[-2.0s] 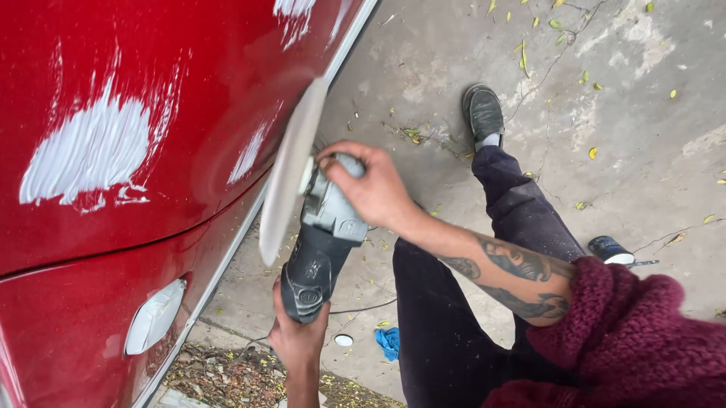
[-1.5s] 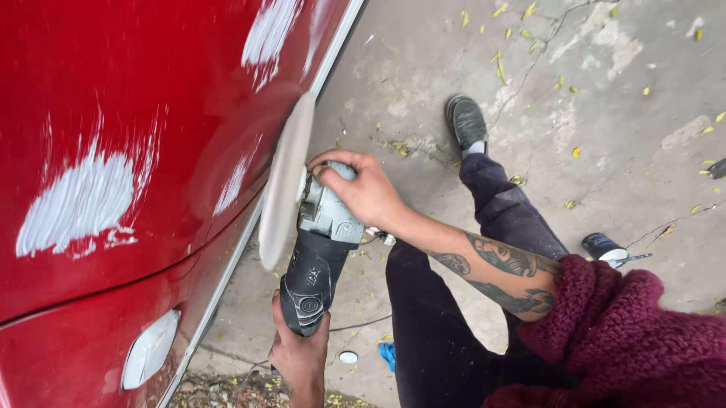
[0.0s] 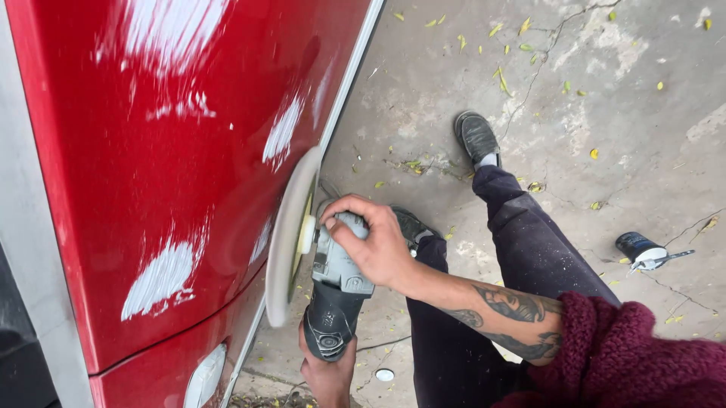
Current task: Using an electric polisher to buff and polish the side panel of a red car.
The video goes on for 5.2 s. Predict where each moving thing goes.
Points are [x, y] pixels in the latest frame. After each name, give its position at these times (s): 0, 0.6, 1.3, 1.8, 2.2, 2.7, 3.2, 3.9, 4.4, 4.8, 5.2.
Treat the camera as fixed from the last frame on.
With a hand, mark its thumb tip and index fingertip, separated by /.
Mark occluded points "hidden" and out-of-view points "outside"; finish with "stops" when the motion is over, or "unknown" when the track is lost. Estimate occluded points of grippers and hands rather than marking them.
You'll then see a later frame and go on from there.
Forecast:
grey electric polisher with round pad: [331, 258] [374, 158] [348, 221] [402, 96] [338, 239] [327, 260] outside [287, 299] [327, 215] outside [395, 43]
left hand: [351, 336]/[300, 320] [390, 261]/[338, 238] [359, 308]/[306, 293] [392, 226]/[342, 196] [348, 335]/[301, 316] [345, 357]/[286, 332] [410, 234]/[328, 172] [310, 401]/[249, 362] [327, 359]/[260, 312] [397, 228]/[310, 170] [385, 250]/[306, 192]
right hand: [332, 224]/[325, 220] [396, 87]/[381, 89] [350, 175]/[345, 173] [417, 19]/[408, 18] [336, 198]/[334, 197] [324, 243]/[350, 203] outside [287, 268]/[300, 224] [338, 150]/[355, 114] outside outside

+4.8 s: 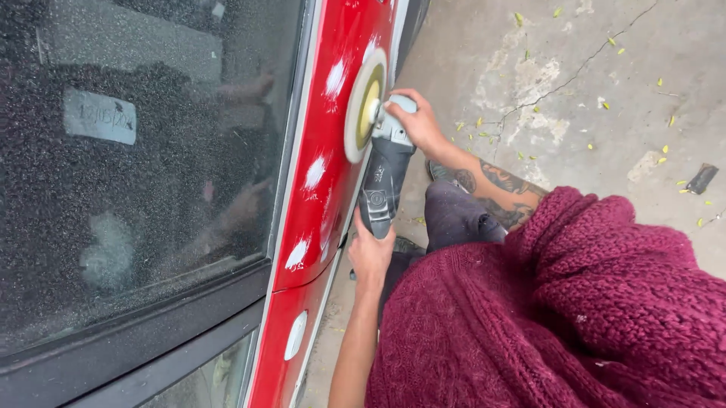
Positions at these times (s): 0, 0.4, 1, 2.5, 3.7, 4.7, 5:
grey electric polisher with round pad: [385, 142] [379, 158] [353, 253] [375, 173] [391, 137] [361, 235] [377, 176]
left hand: [388, 226]/[352, 207] [387, 240]/[350, 218] [363, 317]/[331, 302] [383, 244]/[351, 227] [395, 210]/[363, 192] [367, 299]/[336, 284] [387, 244]/[353, 230]
right hand: [388, 108]/[390, 98] [381, 125]/[384, 114] [350, 232]/[355, 216] [374, 145]/[379, 135] [388, 109]/[389, 103] [358, 212]/[361, 205] [373, 147]/[376, 138]

